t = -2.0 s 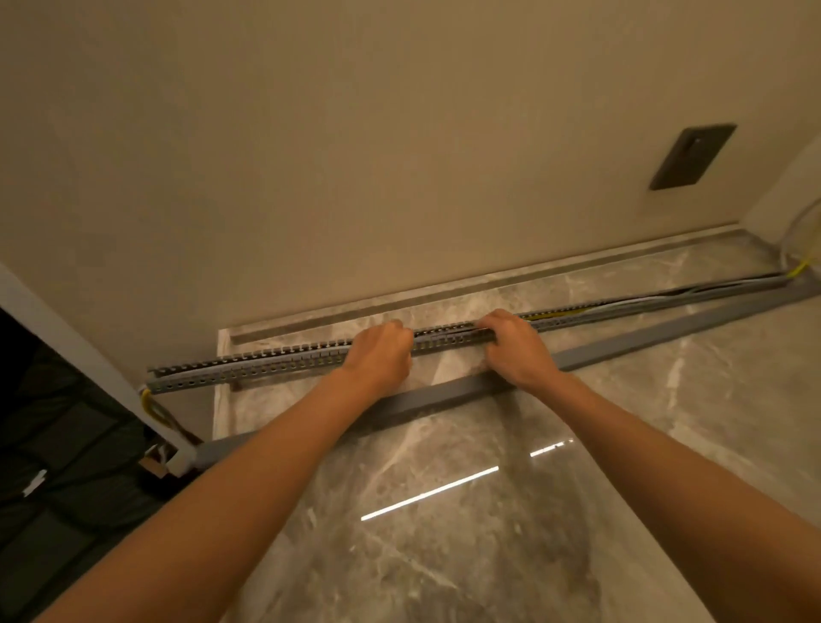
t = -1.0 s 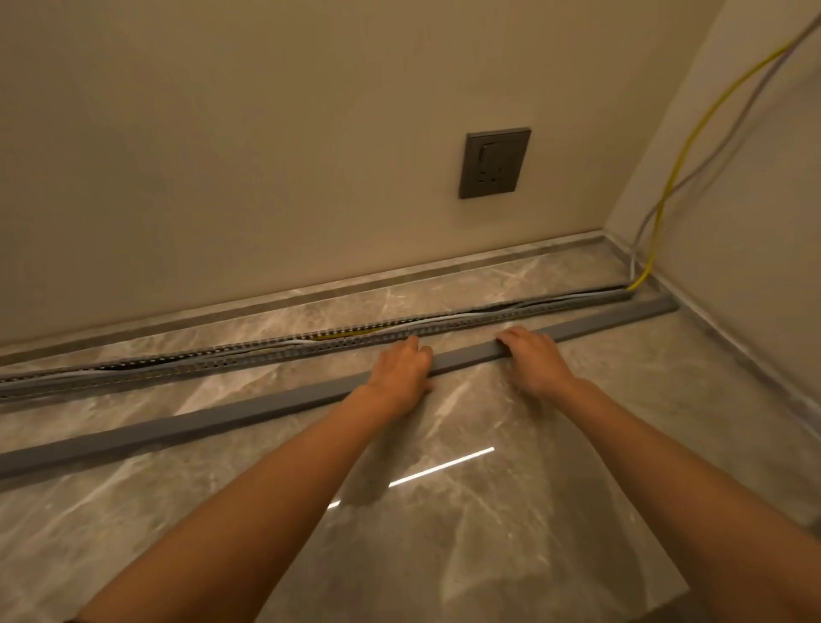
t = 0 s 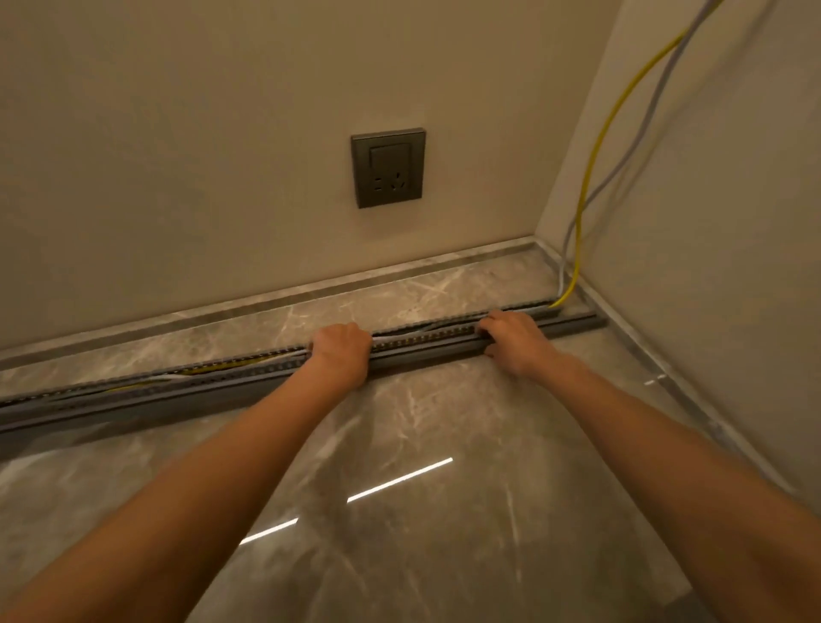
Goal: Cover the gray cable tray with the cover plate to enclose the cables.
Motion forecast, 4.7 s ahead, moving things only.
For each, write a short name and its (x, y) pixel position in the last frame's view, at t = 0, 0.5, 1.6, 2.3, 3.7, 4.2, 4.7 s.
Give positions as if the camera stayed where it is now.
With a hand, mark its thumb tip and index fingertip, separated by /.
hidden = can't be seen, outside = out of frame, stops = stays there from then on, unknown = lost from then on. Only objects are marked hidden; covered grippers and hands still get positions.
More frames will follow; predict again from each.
gray slotted cable tray: (263, 369) (343, 347) (364, 334) (384, 331) (392, 337) stops
gray cover plate: (263, 389) (301, 370) (316, 364) (327, 364) (334, 369) stops
left hand: (354, 362)/(355, 340) (449, 334)/(441, 325) (500, 310)/(502, 289) (529, 301)/(524, 292) (533, 309)/(531, 299) (546, 305)/(544, 294) (546, 310)/(543, 300)
right hand: (485, 345)/(475, 326) (560, 326)/(545, 303) (558, 301)/(550, 290) (555, 307)/(552, 292) (557, 322)/(550, 306) (577, 316)/(549, 300) (566, 319)/(554, 309)

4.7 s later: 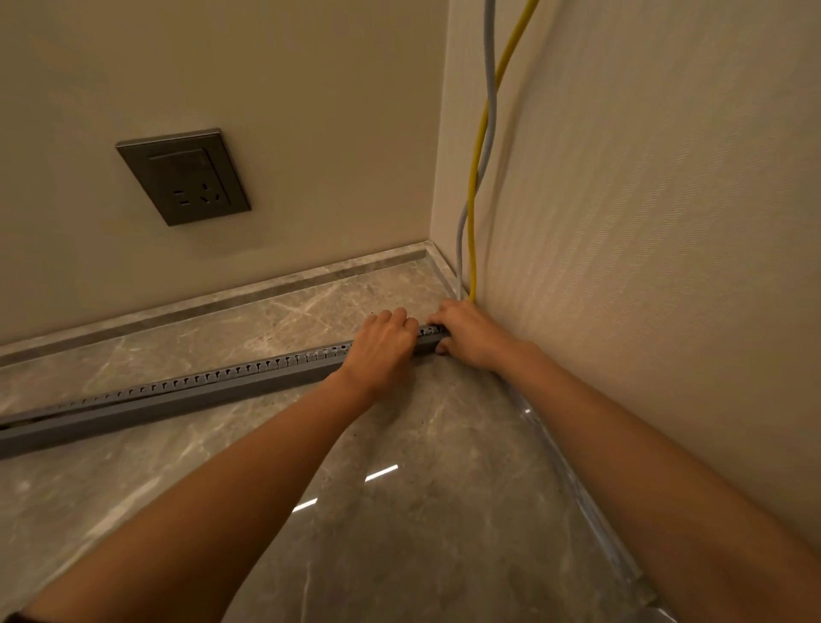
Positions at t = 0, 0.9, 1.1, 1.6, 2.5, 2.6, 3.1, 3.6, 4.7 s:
gray slotted cable tray: (224, 374) (212, 376) (182, 381) (164, 386) (148, 391) (145, 388) (137, 392) (82, 400) (29, 415)
gray cover plate: (224, 390) (212, 393) (183, 399) (165, 404) (149, 407) (147, 407) (138, 407) (85, 417) (28, 434)
left hand: (408, 336)/(410, 322) (387, 355)/(379, 336) (344, 366)/(334, 345) (336, 362)/(329, 342) (324, 366)/(315, 348) (313, 372)/(305, 349) (291, 372)/(284, 353) (231, 391)/(220, 367) (180, 398)/(172, 381)
right hand: (437, 344)/(429, 331) (436, 338)/(430, 326) (399, 354)/(403, 332) (361, 361)/(363, 340) (351, 360)/(359, 343) (346, 362)/(354, 339) (327, 364)/(324, 342) (269, 381)/(281, 355) (218, 392)/(225, 371)

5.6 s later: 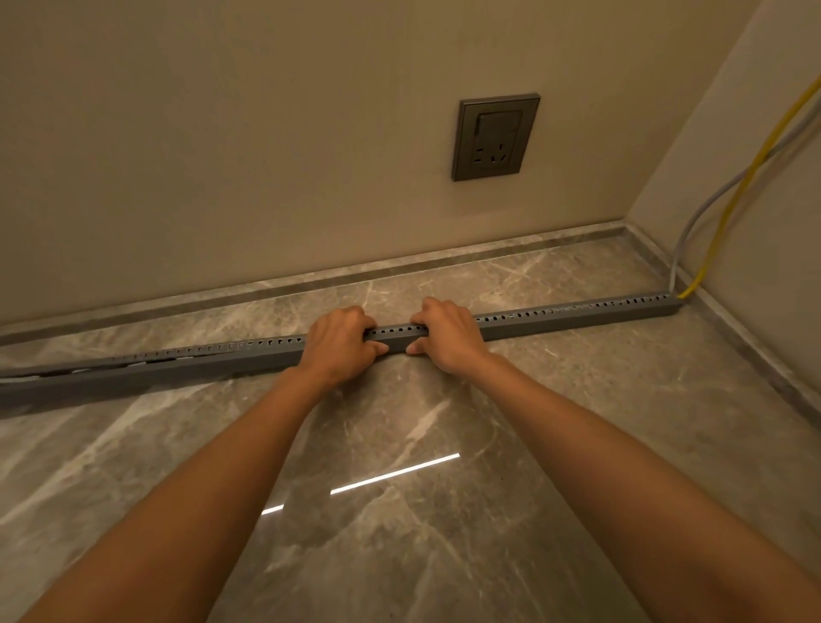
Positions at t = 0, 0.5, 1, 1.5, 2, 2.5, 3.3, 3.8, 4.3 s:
gray slotted cable tray: (282, 343) (322, 338) (335, 332) (291, 337) (268, 343) (314, 335) (247, 347) (205, 357) (176, 359)
gray cover plate: (282, 358) (331, 351) (338, 347) (293, 350) (268, 357) (321, 349) (247, 363) (205, 372) (177, 375)
left hand: (387, 336)/(376, 325) (332, 347)/(323, 333) (326, 341)/(316, 334) (251, 353)/(247, 338) (236, 355)/(229, 342) (201, 374)/(197, 354) (111, 388)/(109, 367) (75, 388)/(78, 373) outside
right hand: (402, 342)/(412, 327) (364, 349)/(373, 337) (350, 340)/(357, 324) (300, 353)/(311, 342) (250, 362)/(259, 343) (235, 367)/(244, 348) (142, 380)/(163, 363) (108, 387)/(126, 374) (15, 400)/(39, 380)

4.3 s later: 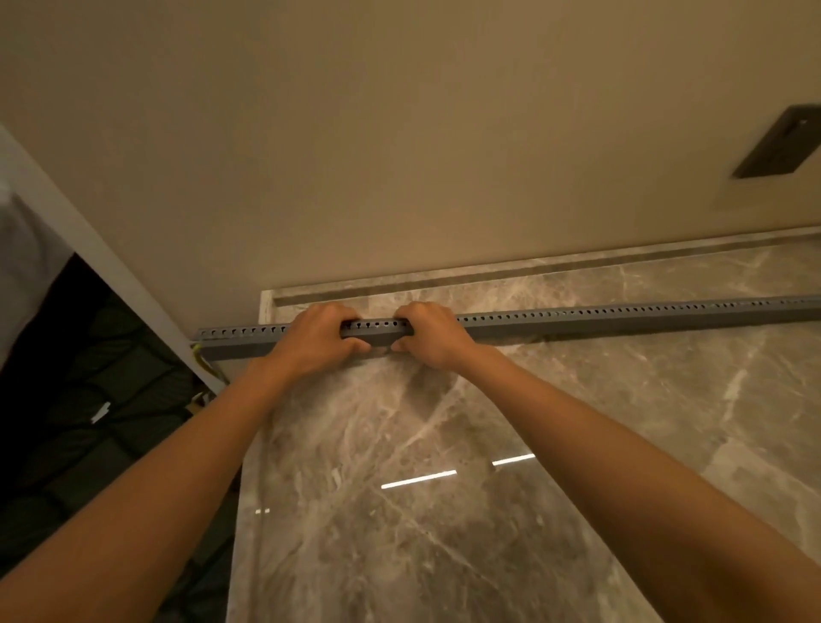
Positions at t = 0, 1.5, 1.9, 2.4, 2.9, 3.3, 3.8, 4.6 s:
gray slotted cable tray: (539, 315) (503, 315) (483, 319) (486, 318) (552, 314) (559, 314) (623, 319) (621, 294)
gray cover plate: (539, 329) (504, 329) (484, 333) (487, 330) (552, 327) (558, 327) (623, 309) (621, 284)
left hand: (370, 342)/(363, 329) (314, 338)/(310, 323) (250, 346)/(250, 327) (255, 342)/(251, 327) (359, 334)/(367, 323) (496, 323)/(490, 311) (603, 316)/(600, 290) (590, 294)/(584, 275)
right hand: (392, 341)/(395, 327) (329, 343)/(337, 332) (280, 347)/(295, 335) (286, 345)/(297, 334) (442, 322)/(434, 312) (576, 315)/(558, 300) (711, 297)/(699, 303) (741, 280)/(730, 278)

